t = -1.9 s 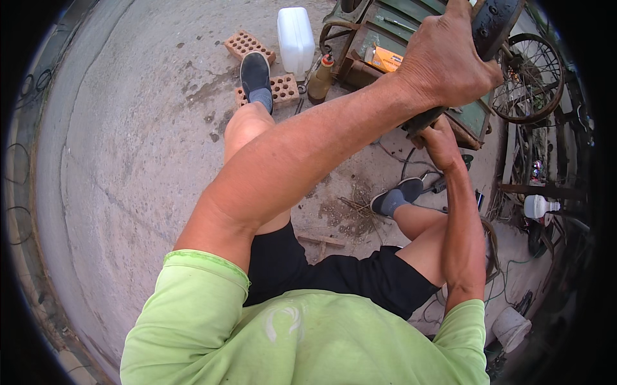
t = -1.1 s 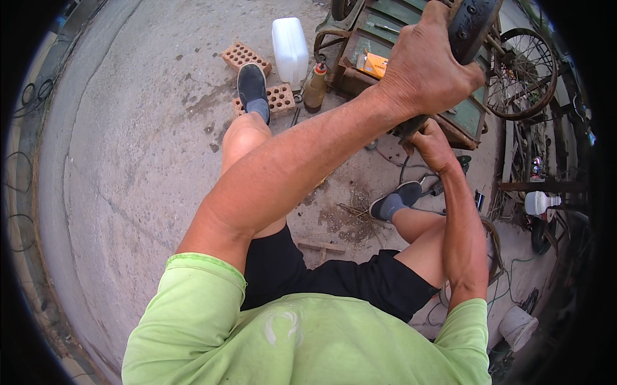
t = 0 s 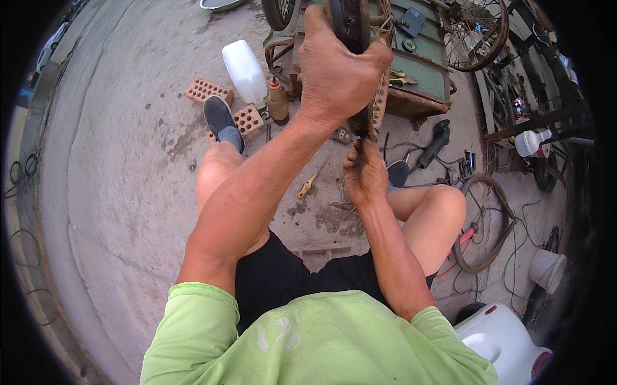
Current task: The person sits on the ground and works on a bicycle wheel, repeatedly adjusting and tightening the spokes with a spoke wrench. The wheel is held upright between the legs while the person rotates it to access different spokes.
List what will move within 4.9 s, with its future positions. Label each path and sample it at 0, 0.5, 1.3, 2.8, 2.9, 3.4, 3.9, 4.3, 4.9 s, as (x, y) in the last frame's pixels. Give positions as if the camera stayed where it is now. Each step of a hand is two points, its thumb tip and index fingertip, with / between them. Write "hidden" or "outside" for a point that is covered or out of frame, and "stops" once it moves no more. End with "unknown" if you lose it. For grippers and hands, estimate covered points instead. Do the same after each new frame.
rusty spoked bicycle wheel rim: (364, 38) (368, 53) (373, 55) (373, 25) (372, 26) (343, 33) (359, 30) (363, 45) (352, 53)
round metal spoke wrench: hidden hidden hidden hidden hidden hidden (348, 147) (367, 126) (347, 118)
left hand: (375, 44)/(347, 23) (374, 50)/(347, 28) (376, 59)/(349, 33) (347, 19)/(323, 2) (344, 18)/outside outside (315, 20)/(295, 2) (313, 57)/(297, 34) (321, 68)/(303, 43)
right hand: (367, 137)/(363, 141) (363, 136)/(357, 139) (359, 141)/(353, 143) (311, 136)/(311, 139) (311, 131)/(312, 128) (312, 117)/(314, 113) (353, 157)/(353, 154) (370, 130)/(363, 134) (354, 119)/(352, 120)

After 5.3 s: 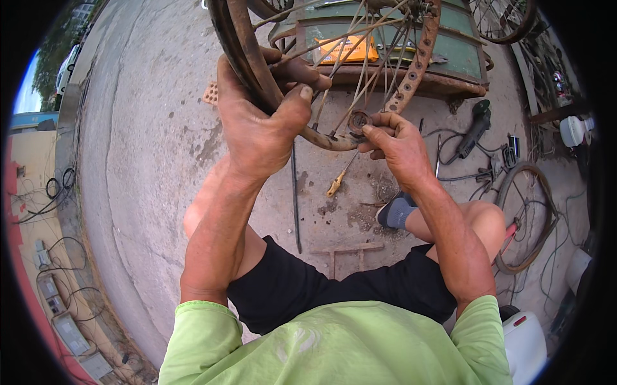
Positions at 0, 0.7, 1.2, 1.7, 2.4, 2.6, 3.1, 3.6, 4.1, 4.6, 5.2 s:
rusty spoked bicycle wheel rim: (337, 53) (338, 58) (344, 59) (342, 62) (331, 66) (328, 67) (339, 71) (335, 74) (332, 75) (347, 73) (345, 77)
round metal spoke wrench: (359, 122) (375, 128) (364, 133) (364, 128) (369, 131) (370, 130) (377, 135) (382, 135) (377, 137) (382, 135) (375, 134)
left hand: (304, 91)/(270, 55) (310, 96)/(274, 58) (315, 98)/(280, 59) (325, 100)/(287, 64) (325, 97)/(282, 66) (329, 99)/(284, 68) (332, 119)/(300, 77) (334, 117)/(295, 78) (330, 113)/(290, 80) (347, 129)/(313, 88) (341, 118)/(301, 81)
right hand: (366, 126)/(365, 124) (385, 123)/(378, 121) (373, 117)/(367, 124) (366, 131)/(363, 118) (376, 130)/(369, 117) (376, 131)/(370, 117) (367, 132)/(372, 118) (370, 141)/(374, 124) (373, 138)/(367, 129) (371, 140)/(363, 135) (366, 139)/(374, 134)

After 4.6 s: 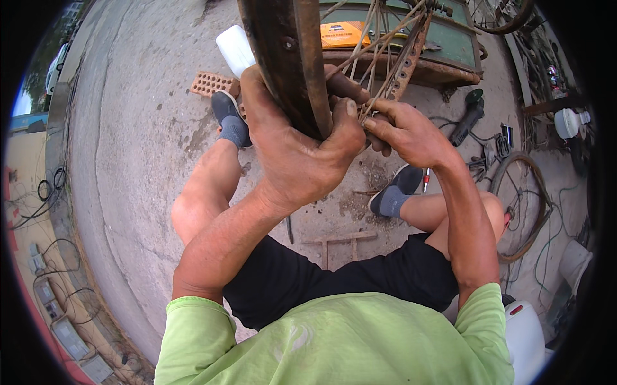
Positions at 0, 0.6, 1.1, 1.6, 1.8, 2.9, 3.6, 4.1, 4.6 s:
rusty spoked bicycle wheel rim: (342, 48) (339, 52) (346, 52) (354, 55) (346, 53) (360, 54) (349, 53) stops
round metal spoke wrench: (376, 118) (369, 118) (364, 112) (369, 109) (357, 110) (372, 110) (375, 114) (377, 116) (366, 115)
left hand: (341, 106)/(305, 63) (335, 95)/(293, 56) (338, 84)/(290, 48) (353, 88)/(307, 50) (346, 76)/(294, 41) (349, 89)/(318, 39) (353, 86)/(302, 46) (357, 88)/(305, 46) (350, 80)/(299, 40)
right hand: (365, 123)/(356, 119) (360, 123)/(367, 117) (345, 116)/(368, 111) (353, 105)/(369, 106) (356, 109)/(353, 106) (362, 106)/(369, 110) (366, 111)/(366, 108) (368, 111)/(370, 110) (364, 117)/(368, 115)

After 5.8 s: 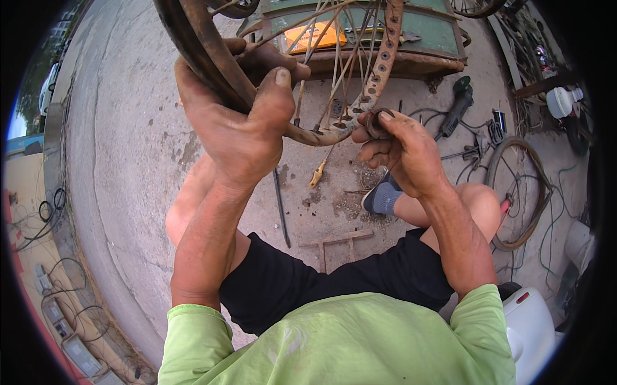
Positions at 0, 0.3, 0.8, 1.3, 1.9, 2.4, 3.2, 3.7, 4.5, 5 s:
rusty spoked bicycle wheel rim: (299, 48) (302, 42) (307, 34) (301, 32) (302, 49) (298, 57) (309, 57) (312, 64) (300, 61) (302, 58)
round metal spoke wrench: (378, 124) (394, 123) (419, 145) (418, 138) (348, 125) (345, 122) (345, 116) (349, 113) (342, 111) (336, 110)
left hand: (281, 74)/(230, 44) (281, 78)/(232, 45) (293, 86)/(241, 49) (295, 89)/(246, 49) (299, 100)/(257, 57) (299, 106)/(259, 64) (313, 107)/(264, 64) (309, 104)/(265, 64) (293, 81)/(249, 47) (286, 81)/(241, 50)
right hand: (385, 114)/(361, 119) (396, 112)/(388, 142) (422, 121)/(420, 177) (418, 125)/(419, 181) (345, 127)/(341, 115) (346, 128)/(343, 112) (338, 121)/(336, 115) (333, 123)/(330, 116) (341, 112)/(322, 103) (326, 110)/(334, 117)

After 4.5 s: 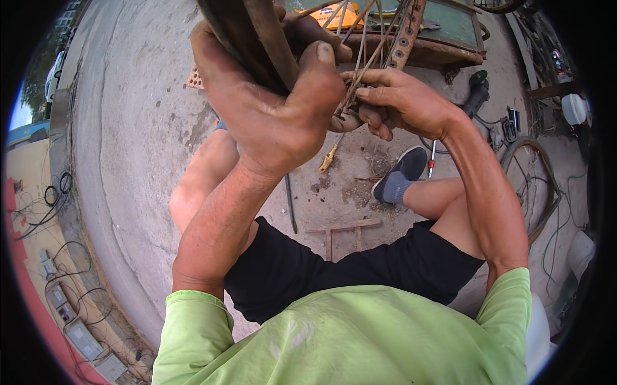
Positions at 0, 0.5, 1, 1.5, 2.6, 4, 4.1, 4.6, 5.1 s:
rusty spoked bicycle wheel rim: (318, 31) (321, 28) (321, 33) (347, 26) outside outside outside outside outside
round metal spoke wrench: (359, 93) (352, 92) (358, 88) (358, 83) (354, 81) (371, 83) stops
left hand: (310, 53)/(261, 15) (303, 52)/(252, 19) (317, 52)/(266, 17) (335, 53)/(279, 13) (322, 25)/(281, 5) (333, 34)/(294, 3) (334, 33)/(295, 4) (334, 26)/(284, 2) (347, 43)/(291, 7)
right hand: (358, 94)/(337, 84) (342, 91)/(349, 99) (332, 86)/(349, 94) (325, 85)/(348, 91) (347, 92)/(336, 82) (351, 91)/(354, 91) (346, 86)/(361, 82) (348, 87)/(342, 77) (341, 93)/(367, 71)

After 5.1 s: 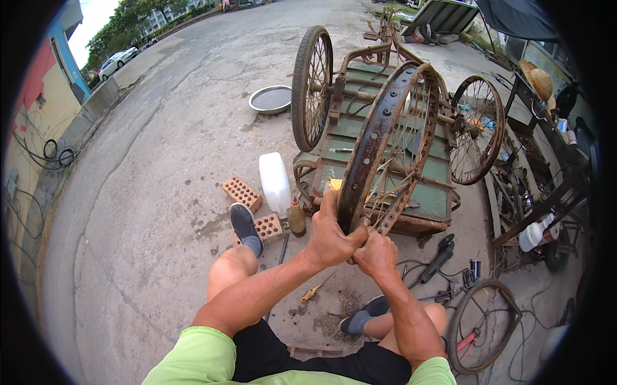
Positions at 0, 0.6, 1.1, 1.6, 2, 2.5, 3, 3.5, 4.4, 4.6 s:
rusty spoked bicycle wheel rim: (391, 157) (392, 159) (393, 163) (378, 158) (376, 180) (377, 191) (377, 193) (376, 194) stops
round metal spoke wrench: (366, 241) (368, 243) (366, 242) (365, 241) (357, 240) stops
right hand: (346, 244)/(364, 234) (354, 247)/(354, 247) (347, 239)/(361, 232) (349, 246)/(357, 240) (344, 243)/(359, 243) (348, 246)/(359, 241) (346, 249)/(358, 245) stops

